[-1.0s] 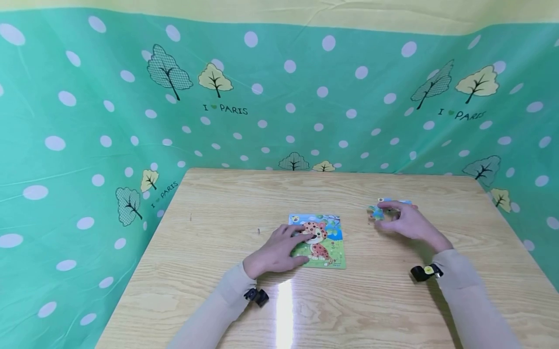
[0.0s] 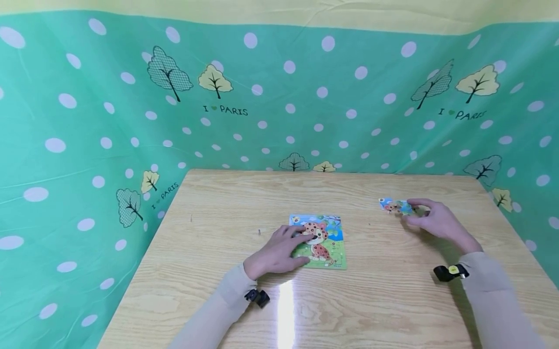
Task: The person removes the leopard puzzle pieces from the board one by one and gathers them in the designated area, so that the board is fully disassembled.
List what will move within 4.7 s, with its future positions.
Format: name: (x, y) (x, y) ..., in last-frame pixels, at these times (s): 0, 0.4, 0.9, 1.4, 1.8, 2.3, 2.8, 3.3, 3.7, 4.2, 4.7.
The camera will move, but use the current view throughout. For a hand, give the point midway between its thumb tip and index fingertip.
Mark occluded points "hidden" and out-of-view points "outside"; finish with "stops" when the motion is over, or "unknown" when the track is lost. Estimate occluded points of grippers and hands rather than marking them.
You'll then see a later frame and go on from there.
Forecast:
blue sky and tree corner puzzle piece: (405, 207) (419, 206) (429, 206) stops
right hand: (405, 210) (420, 208) (432, 208) (430, 209) (415, 211) (386, 217) (340, 228) (310, 238) (305, 240) (297, 244) (298, 244)

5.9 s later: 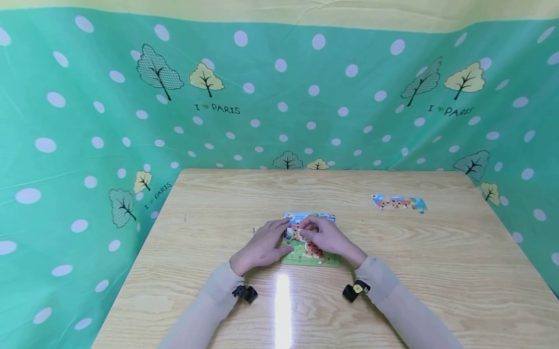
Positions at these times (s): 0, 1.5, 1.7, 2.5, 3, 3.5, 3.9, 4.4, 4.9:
leopard cheek edge puzzle piece: (295, 234) (311, 227) (316, 226) (340, 223) (354, 221) (365, 220) (375, 217) (383, 215) (383, 214)
right hand: (297, 233) (315, 223) (320, 222) (344, 217) (358, 213) (370, 212) (380, 209) (389, 207) (389, 206)

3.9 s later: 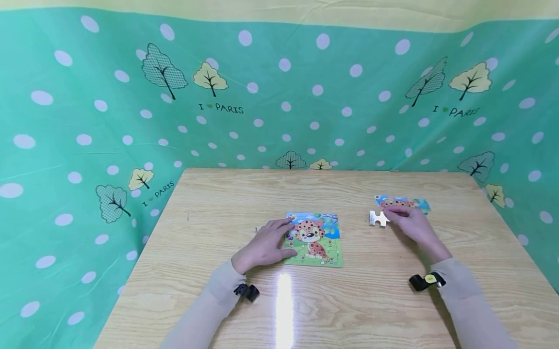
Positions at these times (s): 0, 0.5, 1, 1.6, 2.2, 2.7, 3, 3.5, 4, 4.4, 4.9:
right hand: (384, 210) (393, 208) (392, 207) (385, 208) (364, 218) (347, 225) (335, 231) (308, 238) stops

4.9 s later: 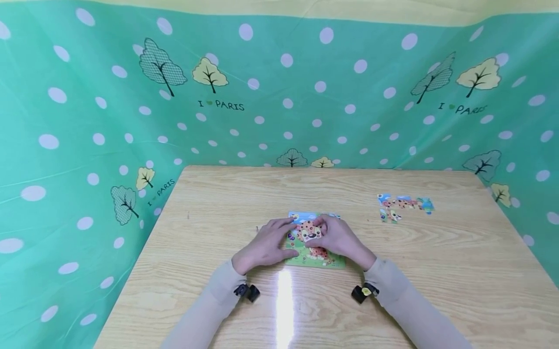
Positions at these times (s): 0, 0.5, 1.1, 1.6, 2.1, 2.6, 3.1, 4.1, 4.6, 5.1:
leopard nose center puzzle piece: (313, 235) (315, 233) (313, 236) (315, 235) (321, 235) (333, 234) (346, 232) (375, 230) (394, 227) (408, 225)
right hand: (307, 236) (308, 233) (314, 232) (316, 232) (322, 231) (332, 230) (346, 226) (377, 220) (397, 218) (412, 215)

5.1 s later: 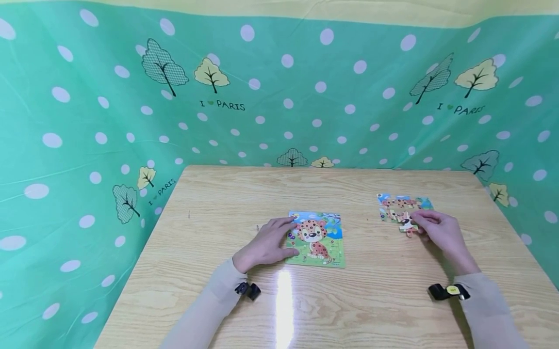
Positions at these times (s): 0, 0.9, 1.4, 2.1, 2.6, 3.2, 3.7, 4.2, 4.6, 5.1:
right hand: (412, 214) (418, 212) (419, 209) (405, 206) (377, 213) (360, 218) (348, 223) (327, 235) (318, 241) (319, 241)

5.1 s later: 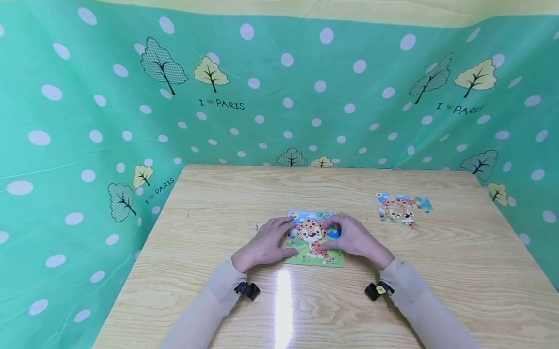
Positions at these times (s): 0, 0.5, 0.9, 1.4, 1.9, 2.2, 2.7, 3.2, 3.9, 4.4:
blue and green edge puzzle piece: (333, 233) (333, 232) (331, 233) (336, 231) (349, 229) (357, 227) (372, 225) (383, 222) (407, 219) (427, 217)
right hand: (319, 241) (323, 236) (329, 233) (337, 225) (351, 223) (358, 221) (373, 216) (387, 213) (413, 210) (433, 210)

